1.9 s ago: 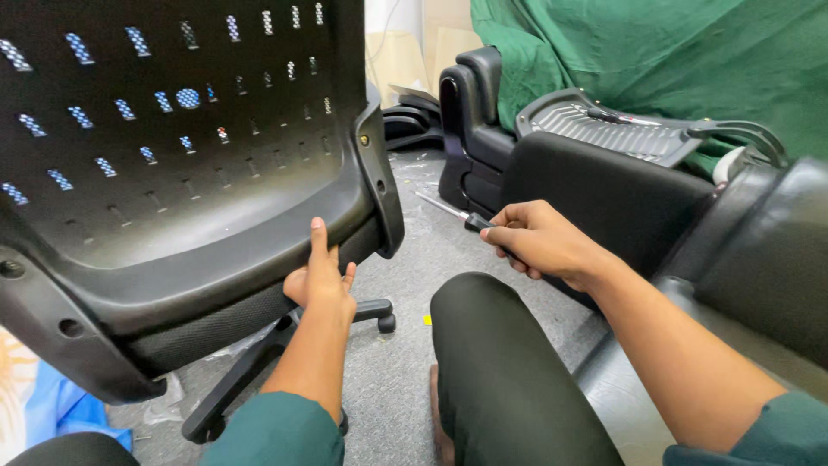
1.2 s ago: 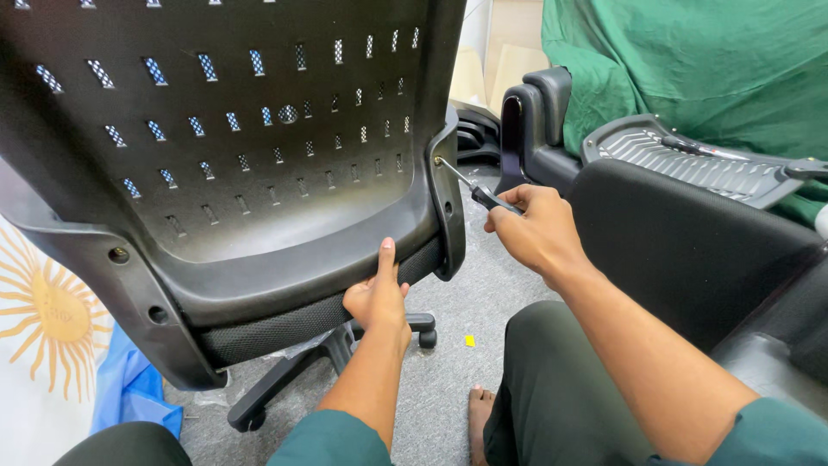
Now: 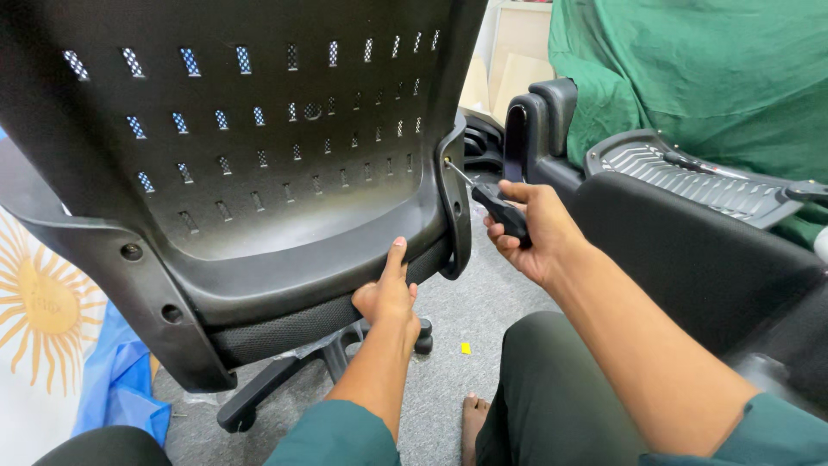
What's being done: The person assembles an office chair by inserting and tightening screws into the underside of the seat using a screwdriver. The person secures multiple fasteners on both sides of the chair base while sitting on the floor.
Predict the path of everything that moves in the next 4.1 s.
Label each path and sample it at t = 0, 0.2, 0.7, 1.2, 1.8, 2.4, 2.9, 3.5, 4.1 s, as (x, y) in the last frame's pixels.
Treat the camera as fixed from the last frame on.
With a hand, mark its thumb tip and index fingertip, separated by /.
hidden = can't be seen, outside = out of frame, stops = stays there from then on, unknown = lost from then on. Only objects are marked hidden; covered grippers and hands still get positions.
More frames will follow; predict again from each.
black-handled screwdriver: (486, 199) (494, 187) (495, 190) (494, 189) (490, 181) (489, 195) stops
right hand: (502, 184)/(492, 207) (513, 191)/(523, 205) (510, 209)/(519, 203) (511, 203)/(519, 196) (503, 197)/(512, 207) (504, 202)/(509, 211) (506, 211)/(518, 200) (500, 199)/(510, 207) (504, 200)/(507, 198)

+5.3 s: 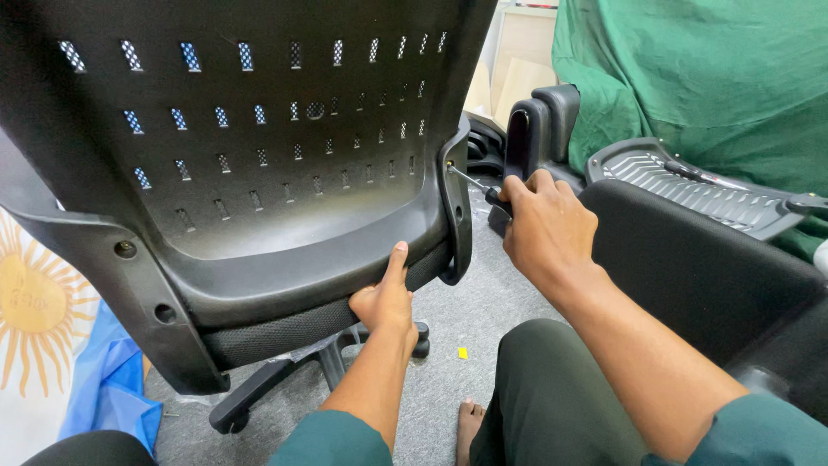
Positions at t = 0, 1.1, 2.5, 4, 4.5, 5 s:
right hand: (518, 220)/(507, 195) (516, 220)/(507, 197) (500, 213)/(504, 196) (516, 199)/(505, 209) (508, 207)/(512, 201) (509, 193)/(506, 203)

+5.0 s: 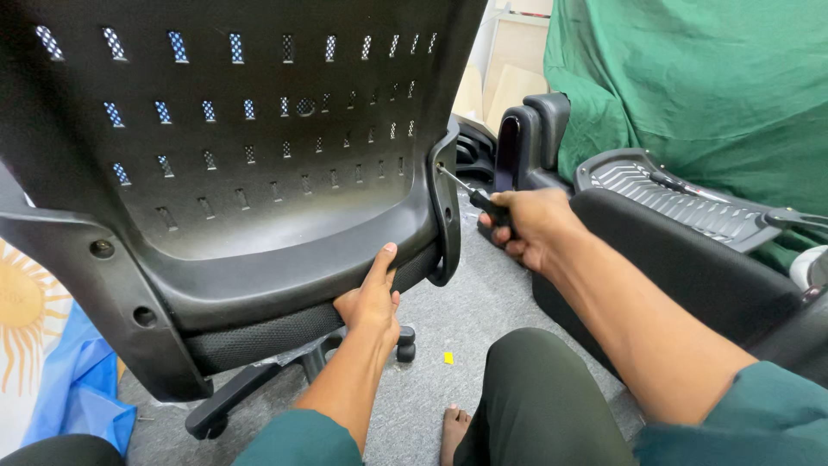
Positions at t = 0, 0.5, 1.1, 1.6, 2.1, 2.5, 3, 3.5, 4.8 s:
right hand: (497, 194)/(494, 205) (486, 211)/(496, 207) (499, 209)/(509, 214) (501, 208)/(502, 214) (492, 206)/(483, 219) (496, 203)/(503, 199) (497, 201)/(492, 215) (500, 205)/(491, 220) (497, 191)/(496, 215)

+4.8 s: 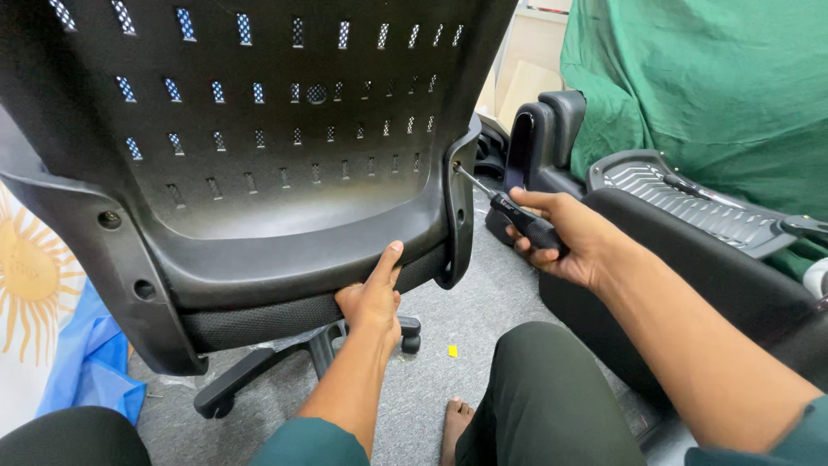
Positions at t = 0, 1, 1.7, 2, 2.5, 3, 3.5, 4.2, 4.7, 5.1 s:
black-handled screwdriver: (506, 207) (498, 200) (498, 206) (499, 197) (498, 195) (503, 202) (521, 208) (516, 195) (504, 187) (502, 197)
black office chair: (274, 167) (276, 164) (274, 168) (274, 167) (264, 168) (271, 172) (270, 181) (263, 194) (254, 209) (247, 215)
small brass screw: (458, 167) (459, 163) (458, 165) (457, 162) (449, 159) (454, 163) (460, 161) (452, 156) (440, 157) (439, 155)
left hand: (400, 247)/(387, 259) (403, 244)/(391, 256) (401, 247)/(390, 260) (402, 247)/(391, 260) (396, 246)/(387, 249) (404, 247)/(392, 246) (407, 246)/(393, 246) (403, 246)/(391, 251) (395, 244)/(384, 245) (390, 242)/(381, 243)
right hand: (517, 190)/(514, 214) (516, 196)/(513, 210) (513, 197)/(501, 215) (520, 199)/(519, 213) (510, 213)/(522, 210) (508, 210)/(506, 215) (545, 205)/(533, 225) (532, 199)/(530, 204) (522, 194)/(519, 200) (526, 192)/(511, 205)

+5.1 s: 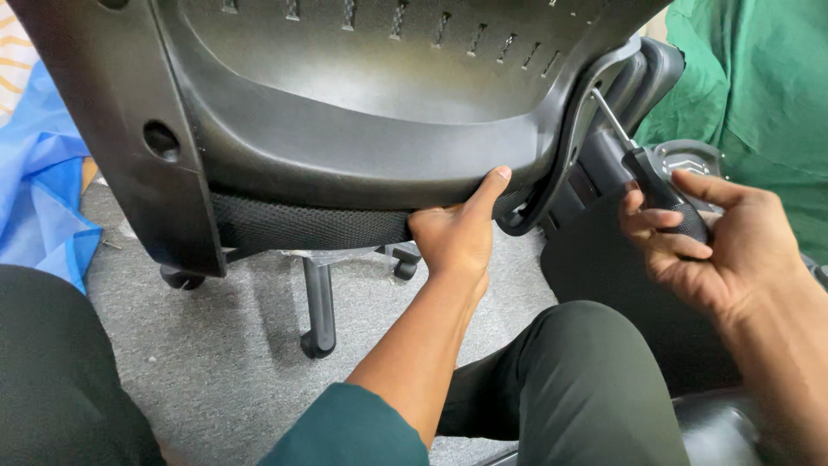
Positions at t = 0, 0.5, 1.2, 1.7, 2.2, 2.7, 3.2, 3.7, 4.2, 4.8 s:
black-handled screwdriver: (644, 170) (651, 164) (696, 155) (714, 161) (702, 172) (807, 216) outside outside outside outside
black office chair: (373, 65) (373, 64) outside outside outside outside outside outside stops
small brass screw: (594, 91) (600, 90) (627, 90) (629, 89) (618, 100) (658, 102) stops
left hand: (504, 170)/(482, 166) (502, 168)/(480, 165) (503, 169)/(478, 177) (495, 162)/(482, 174) (499, 165)/(481, 181) (492, 163)/(471, 198) (505, 155)/(477, 184) (672, 265)/(655, 273) (767, 450)/(728, 443) (753, 435)/(719, 430)
right hand: (680, 175)/(650, 184) (682, 178)/(653, 175) (680, 173)/(681, 168) (673, 166)/(638, 181) (645, 178)/(627, 189) (665, 226)/(652, 236) (685, 361)/(668, 360) (674, 438)/(669, 436) outside outside

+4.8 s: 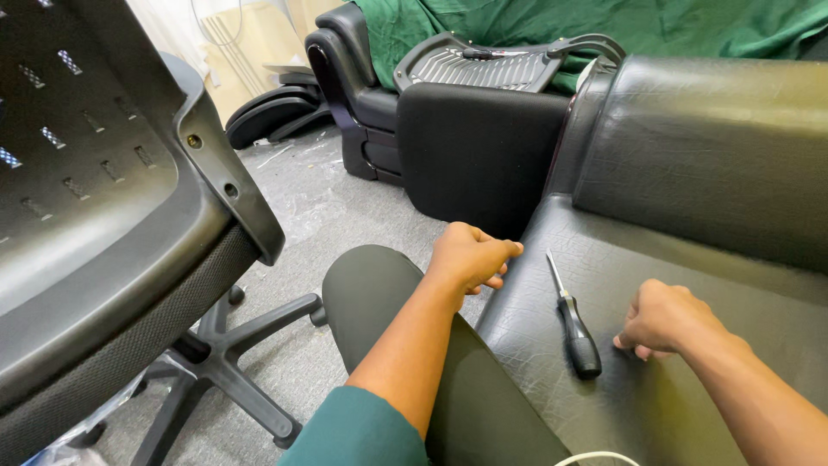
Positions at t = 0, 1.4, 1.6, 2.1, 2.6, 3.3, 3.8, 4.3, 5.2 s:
black office chair: (78, 201) (78, 201) (78, 201) outside outside outside outside outside (11, 237)
small brass screw: hidden (570, 273) (531, 250) (394, 217) (267, 201) (222, 205) (218, 202) stops
left hand: (516, 247)/(504, 264) (438, 198)/(426, 193) (366, 203)/(346, 201) (211, 210)/(238, 241) (207, 222)/(249, 234) (190, 229)/(241, 236) (217, 228)/(241, 254) (229, 228)/(244, 246) (226, 207)/(227, 228)
right hand: (624, 342)/(641, 345) (580, 271)/(577, 269) (542, 251)/(539, 250) (429, 213)/(423, 210) (322, 204)/(319, 201) (271, 210)/(268, 205) (270, 205)/(276, 200) (334, 208)/(343, 205) (559, 322)/(592, 318)

